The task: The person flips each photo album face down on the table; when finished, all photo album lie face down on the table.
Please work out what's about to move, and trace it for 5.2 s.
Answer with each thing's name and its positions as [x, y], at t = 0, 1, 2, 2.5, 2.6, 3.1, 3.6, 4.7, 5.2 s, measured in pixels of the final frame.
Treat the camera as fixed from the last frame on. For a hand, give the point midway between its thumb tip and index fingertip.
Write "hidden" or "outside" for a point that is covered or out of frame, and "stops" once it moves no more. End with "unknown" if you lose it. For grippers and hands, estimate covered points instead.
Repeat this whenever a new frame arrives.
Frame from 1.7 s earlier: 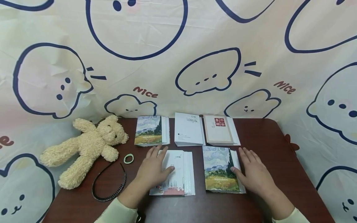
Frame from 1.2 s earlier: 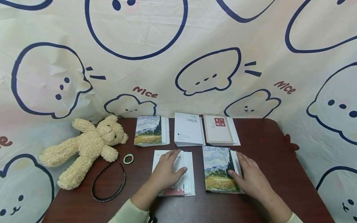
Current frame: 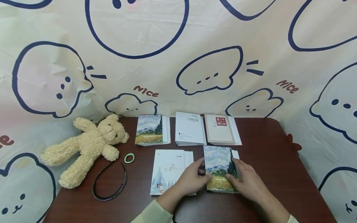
landscape painting photo album: [222, 169] [222, 169] [219, 167] [216, 165] [215, 165] [210, 164] [207, 163] [214, 161] [219, 162]
left hand: [204, 166] [206, 166] [204, 164] [204, 162] [203, 161] [202, 159] [200, 158] [209, 158] [212, 163]
right hand: [226, 166] [223, 168] [218, 165] [215, 164] [215, 164] [211, 164] [207, 162] [217, 156] [223, 156]

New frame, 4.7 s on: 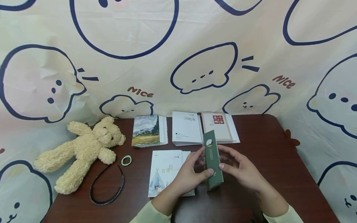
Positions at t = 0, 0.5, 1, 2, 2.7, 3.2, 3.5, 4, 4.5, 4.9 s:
landscape painting photo album: [212, 161] [217, 161] [219, 161] [225, 164] [226, 166] [225, 167] stops
left hand: [206, 158] [209, 163] [211, 168] [212, 174] [212, 175] [211, 175] [210, 175] [206, 174] [195, 169] [187, 166]
right hand: [214, 155] [220, 155] [226, 156] [239, 159] [238, 162] [238, 165] [237, 166] [233, 164] [223, 161] [213, 163]

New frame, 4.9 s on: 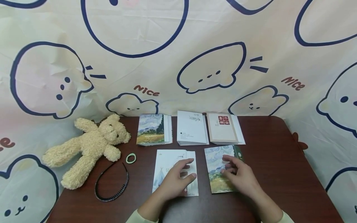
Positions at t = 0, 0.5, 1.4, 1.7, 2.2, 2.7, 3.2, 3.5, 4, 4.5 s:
white and blue photo album with tent illustration: [175, 173] [175, 173] [175, 173] [175, 172] [174, 172] [173, 173] [170, 173] [169, 172] stops
left hand: [191, 166] [176, 165] [157, 167] [155, 168] [156, 170] [153, 168] [150, 169] stops
right hand: [218, 164] [202, 167] [183, 171] [180, 171] [179, 173] [179, 173] [177, 173] [176, 172] [174, 172] [171, 173]

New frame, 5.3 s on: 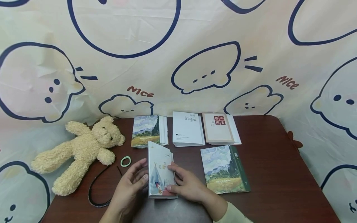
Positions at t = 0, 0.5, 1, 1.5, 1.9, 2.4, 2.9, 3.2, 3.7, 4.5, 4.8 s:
white and blue photo album with tent illustration: [161, 170] [157, 170] [154, 169] [155, 169] [158, 169] [165, 169] [169, 169] [172, 170] [175, 170] stops
left hand: [145, 166] [144, 165] [144, 165] [147, 165] [151, 165] [158, 164] [165, 166] [170, 168] [172, 170] [171, 175] [171, 177]
right hand: [164, 177] [161, 177] [156, 177] [156, 175] [159, 172] [166, 167] [172, 166] [177, 167] [182, 166] [185, 170] [187, 171]

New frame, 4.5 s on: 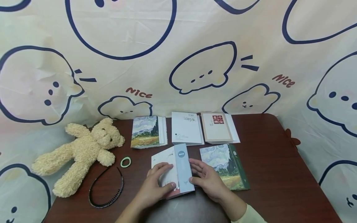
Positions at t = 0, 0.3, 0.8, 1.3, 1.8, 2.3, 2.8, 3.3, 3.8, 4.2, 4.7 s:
left hand: [171, 175] [171, 177] [170, 176] [170, 175] [167, 171] [160, 165] [150, 159] [138, 150] [132, 143] [131, 141] [129, 139]
right hand: [185, 169] [186, 170] [187, 171] [188, 171] [188, 171] [186, 167] [176, 163] [161, 155] [151, 147] [150, 141] [149, 139]

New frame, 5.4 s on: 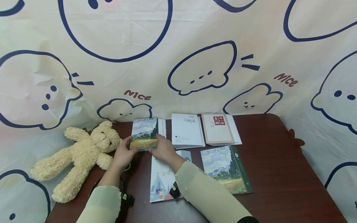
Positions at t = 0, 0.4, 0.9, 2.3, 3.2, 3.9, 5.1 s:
landscape painting photo album: [147, 134] [146, 133] [143, 131] [138, 128] [137, 128] [143, 129] [150, 131]
left hand: [132, 140] [130, 140] [126, 136] [130, 132] [134, 133] [133, 132] [141, 140]
right hand: [150, 141] [149, 141] [146, 141] [137, 144] [136, 141] [140, 135] [153, 134]

